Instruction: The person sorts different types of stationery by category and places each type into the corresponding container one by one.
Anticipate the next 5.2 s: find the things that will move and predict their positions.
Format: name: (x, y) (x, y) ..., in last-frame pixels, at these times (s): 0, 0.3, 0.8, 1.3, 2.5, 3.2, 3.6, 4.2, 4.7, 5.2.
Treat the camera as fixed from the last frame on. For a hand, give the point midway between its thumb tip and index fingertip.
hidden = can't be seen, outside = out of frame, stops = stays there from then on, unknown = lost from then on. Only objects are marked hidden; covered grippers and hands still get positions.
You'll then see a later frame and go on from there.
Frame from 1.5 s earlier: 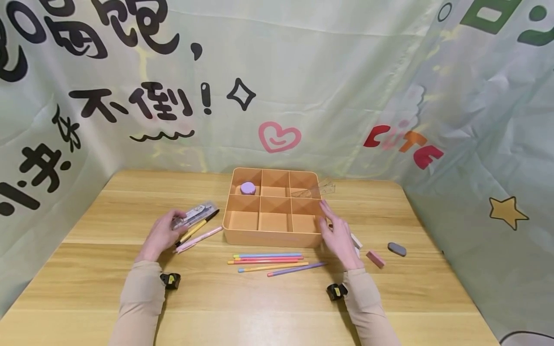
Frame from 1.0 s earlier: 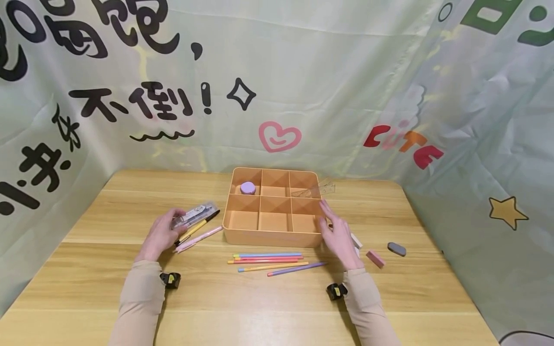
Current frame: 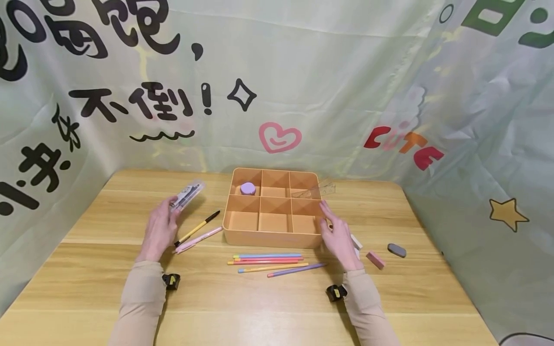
clear plastic stationery case: (187, 196) (183, 190) (189, 187) (207, 180) (249, 179) (262, 178) (268, 181) (271, 185) (274, 188) (275, 189)
left hand: (179, 204) (175, 200) (182, 196) (201, 187) (242, 184) (256, 179) (263, 181) (267, 184) (272, 187) (275, 190)

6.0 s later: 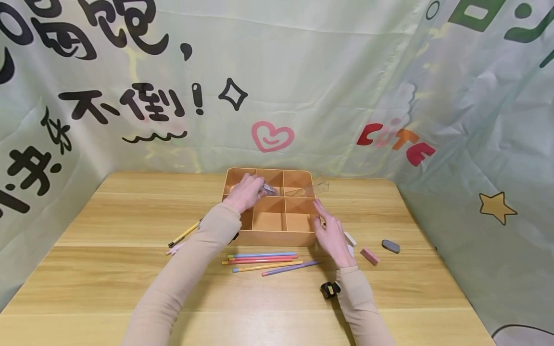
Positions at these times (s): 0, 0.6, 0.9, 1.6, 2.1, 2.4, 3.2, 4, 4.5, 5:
yellow and black pen: (185, 234) (185, 234) (185, 234) (185, 234) (185, 234) (189, 231) (188, 232) (184, 228) (181, 225) (179, 217)
left hand: (269, 192) (269, 188) (249, 186) (191, 225) (182, 235) (182, 238) (182, 240) (180, 237) (179, 235) (177, 229)

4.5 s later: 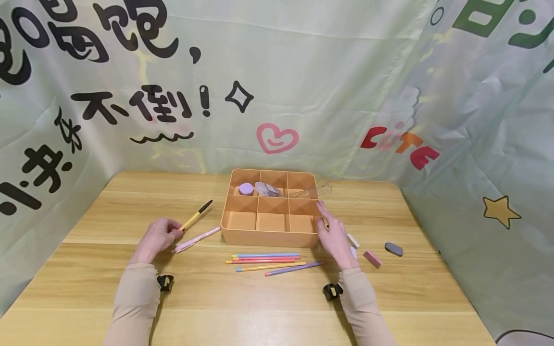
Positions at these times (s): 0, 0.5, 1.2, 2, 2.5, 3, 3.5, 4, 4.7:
yellow and black pen: (192, 220) (190, 212) (188, 195) (196, 192) (212, 201) (220, 209) (225, 211) (231, 214) (233, 216)
left hand: (184, 233) (183, 228) (182, 211) (185, 200) (204, 208) (213, 213) (220, 216) (229, 219) (232, 219)

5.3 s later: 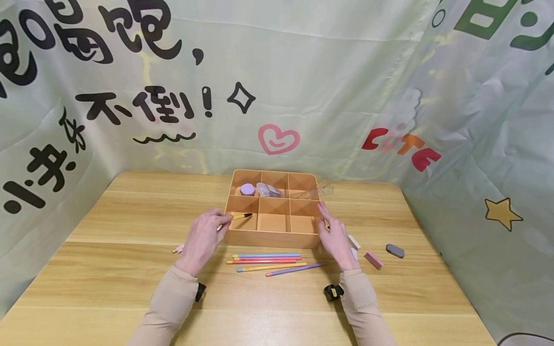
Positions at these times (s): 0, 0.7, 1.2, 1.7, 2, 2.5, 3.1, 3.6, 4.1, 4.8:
pale pink pen: (178, 249) (178, 249) (178, 249) (178, 249) (178, 249) (201, 237) (201, 237) (201, 237) (202, 237) (200, 226)
left hand: (235, 222) (234, 222) (235, 223) (224, 213) (207, 228) (196, 245) (194, 247) (194, 247) (194, 246) (194, 237)

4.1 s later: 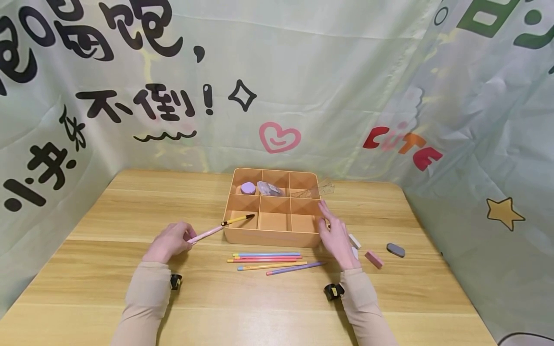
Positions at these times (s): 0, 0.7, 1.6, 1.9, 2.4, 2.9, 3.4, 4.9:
pale pink pen: (203, 235) (201, 225) (188, 195) (188, 189) (207, 193) (220, 202) (226, 209) (237, 220)
left hand: (195, 245) (195, 236) (187, 202) (185, 197) (203, 199) (219, 207) (228, 213) (239, 224)

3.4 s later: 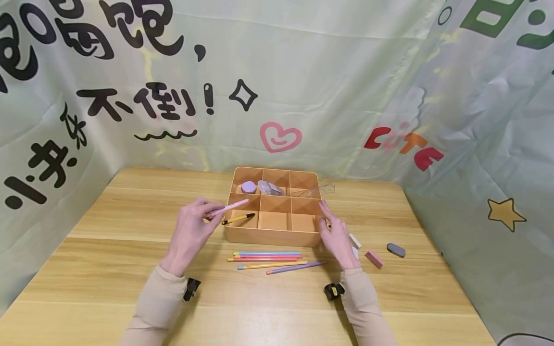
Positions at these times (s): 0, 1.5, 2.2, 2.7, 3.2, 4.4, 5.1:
pale pink pen: (227, 209) (238, 219) stops
left hand: (228, 213) (240, 223) (240, 223) (240, 217) (235, 205) stops
right hand: (325, 210) (325, 210) (325, 211) (325, 211) (325, 211) (321, 209) (297, 267)

